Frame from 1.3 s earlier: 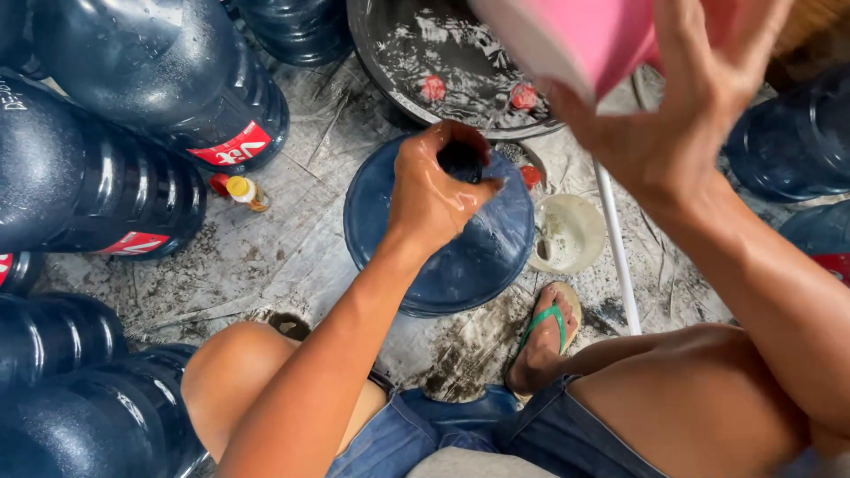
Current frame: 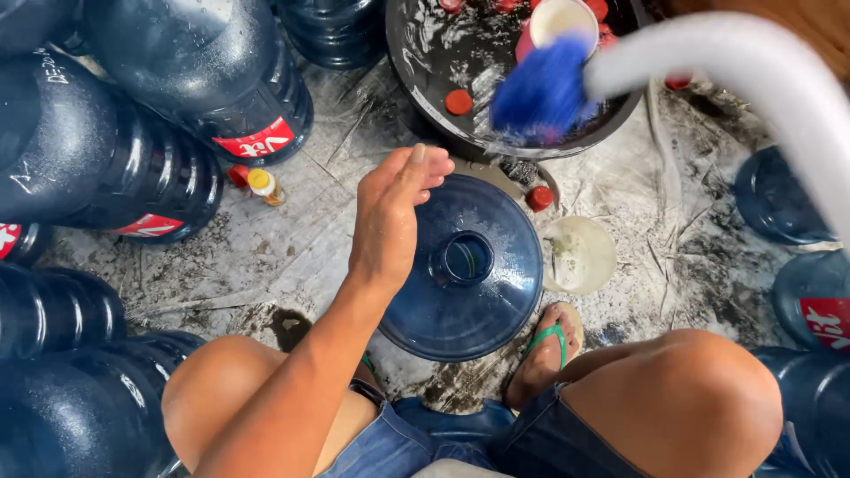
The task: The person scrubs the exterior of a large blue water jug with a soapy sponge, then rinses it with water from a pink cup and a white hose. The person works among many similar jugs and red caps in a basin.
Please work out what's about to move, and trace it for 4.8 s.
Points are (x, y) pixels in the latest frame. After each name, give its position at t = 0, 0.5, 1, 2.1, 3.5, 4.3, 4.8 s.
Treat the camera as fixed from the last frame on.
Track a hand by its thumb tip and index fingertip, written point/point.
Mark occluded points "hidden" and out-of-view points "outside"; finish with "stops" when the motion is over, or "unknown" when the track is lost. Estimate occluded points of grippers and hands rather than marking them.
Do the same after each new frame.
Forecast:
long white-handled brush with blue bristles: hidden (688, 316) (682, 308) (676, 281) (633, 242) (623, 223) (602, 255)
large blue water jug: (458, 268) (458, 268) (458, 268) (468, 286) (456, 279) stops
left hand: (425, 146)/(449, 157) (521, 281)/(559, 198) (524, 297)/(531, 253) (523, 266)/(527, 238) (506, 279)/(510, 232) (488, 274)/(496, 254) (500, 265)/(496, 247)

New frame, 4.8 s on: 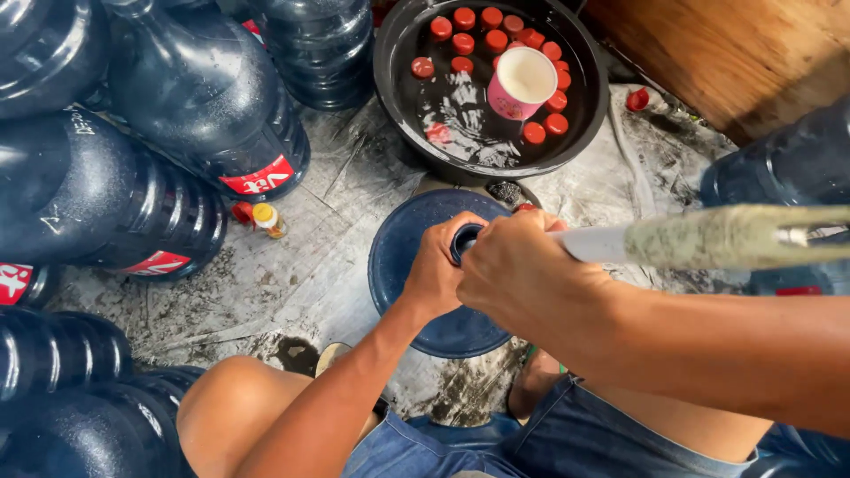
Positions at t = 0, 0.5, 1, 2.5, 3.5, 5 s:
long white-handled brush with blue bristles: (578, 244) (563, 241) (595, 197) (662, 197) (691, 199) (705, 161)
large blue water jug: (449, 274) (448, 272) (455, 277) (468, 278) (474, 265) (456, 300)
left hand: (490, 257)/(485, 242) (486, 265)/(480, 256) (490, 272)/(487, 253) (510, 263)/(499, 246) (519, 244)/(511, 232) (496, 267)/(482, 262)
right hand: (520, 262)/(518, 260) (507, 256)/(508, 264) (509, 254)/(518, 266) (799, 161)/(825, 131) (585, 183)/(609, 201) (579, 180)/(608, 184)

